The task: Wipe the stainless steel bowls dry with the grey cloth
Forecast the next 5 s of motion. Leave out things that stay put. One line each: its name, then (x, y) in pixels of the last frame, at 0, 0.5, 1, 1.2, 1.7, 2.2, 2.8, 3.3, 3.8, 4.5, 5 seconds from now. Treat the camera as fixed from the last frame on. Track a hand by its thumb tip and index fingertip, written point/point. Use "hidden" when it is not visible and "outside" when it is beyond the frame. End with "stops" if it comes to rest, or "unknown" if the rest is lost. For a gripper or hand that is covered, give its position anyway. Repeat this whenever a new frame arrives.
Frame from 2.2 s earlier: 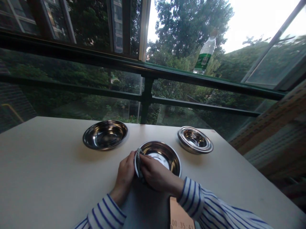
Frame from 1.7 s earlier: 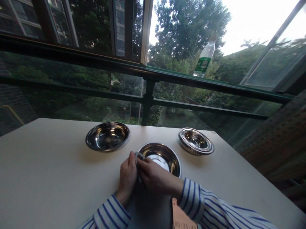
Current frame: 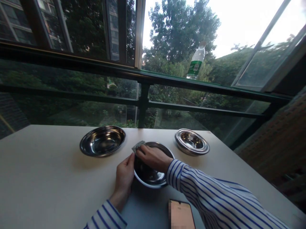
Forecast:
grey cloth: (139, 148) (153, 147) (162, 153) (152, 179) (141, 172) (155, 150) (158, 153) (147, 174) (164, 175) (172, 162) (168, 149)
left hand: (135, 154)/(138, 153) (136, 153)/(139, 153) (137, 154)/(139, 155) (138, 154)/(141, 157) (137, 155)/(141, 159) (139, 155)/(142, 157) (138, 155)/(141, 159) (137, 156)/(140, 162) (136, 155)/(139, 160) (137, 155)/(140, 162) (138, 154)/(141, 159)
right hand: (144, 155)/(139, 152) (154, 154)/(157, 155) (166, 162)/(166, 162) (163, 182)/(161, 186) (146, 175)/(141, 174) (159, 156)/(157, 157) (161, 161)/(159, 162) (154, 191)/(145, 185) (167, 198)/(158, 188) (180, 181)/(169, 173) (175, 157)/(168, 152)

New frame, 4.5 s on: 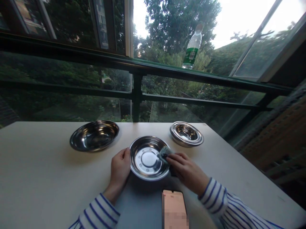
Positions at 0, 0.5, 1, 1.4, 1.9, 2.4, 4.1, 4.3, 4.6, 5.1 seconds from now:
stainless steel bowl: (151, 158) (152, 160) (153, 160) (155, 162) (153, 161) (153, 161) (153, 158) (153, 158) (153, 159) (154, 164)
grey cloth: (165, 155) (163, 142) (163, 138) (149, 134) (134, 142) (133, 143) (145, 153) (137, 152) (151, 174) (167, 167)
left hand: (130, 149)/(134, 156) (132, 149)/(135, 153) (133, 148)/(137, 153) (133, 148)/(138, 152) (132, 145)/(137, 152) (122, 143)/(137, 149) (130, 146)/(138, 148) unknown
right hand: (173, 172)/(162, 165) (170, 149)/(162, 145) (166, 143)/(163, 144) (149, 143)/(148, 141) (140, 148)/(135, 146) (141, 155)/(132, 152) (143, 157)/(143, 154) (140, 157)/(134, 152) (157, 167)/(144, 170) (176, 172)/(172, 178)

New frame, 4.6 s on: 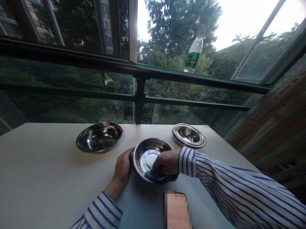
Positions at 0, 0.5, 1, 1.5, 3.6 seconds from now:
stainless steel bowl: (155, 160) (157, 165) (156, 171) (158, 171) (153, 165)
grey cloth: (153, 175) (169, 168) (145, 154) (145, 177) hidden
left hand: (134, 150)/(139, 149) (139, 152)/(141, 149) (140, 153)/(142, 150) (142, 153)/(144, 151) (135, 153)/(137, 149)
right hand: (159, 169)/(147, 171) (178, 174)/(174, 179) (147, 160)/(146, 162) (153, 185)/(145, 182) unknown

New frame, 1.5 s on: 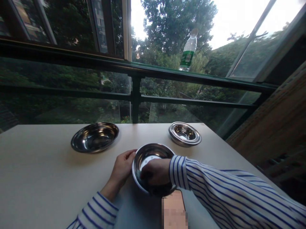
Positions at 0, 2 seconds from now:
stainless steel bowl: (155, 169) (150, 163)
left hand: (139, 152)/(141, 151) (132, 153)/(134, 148)

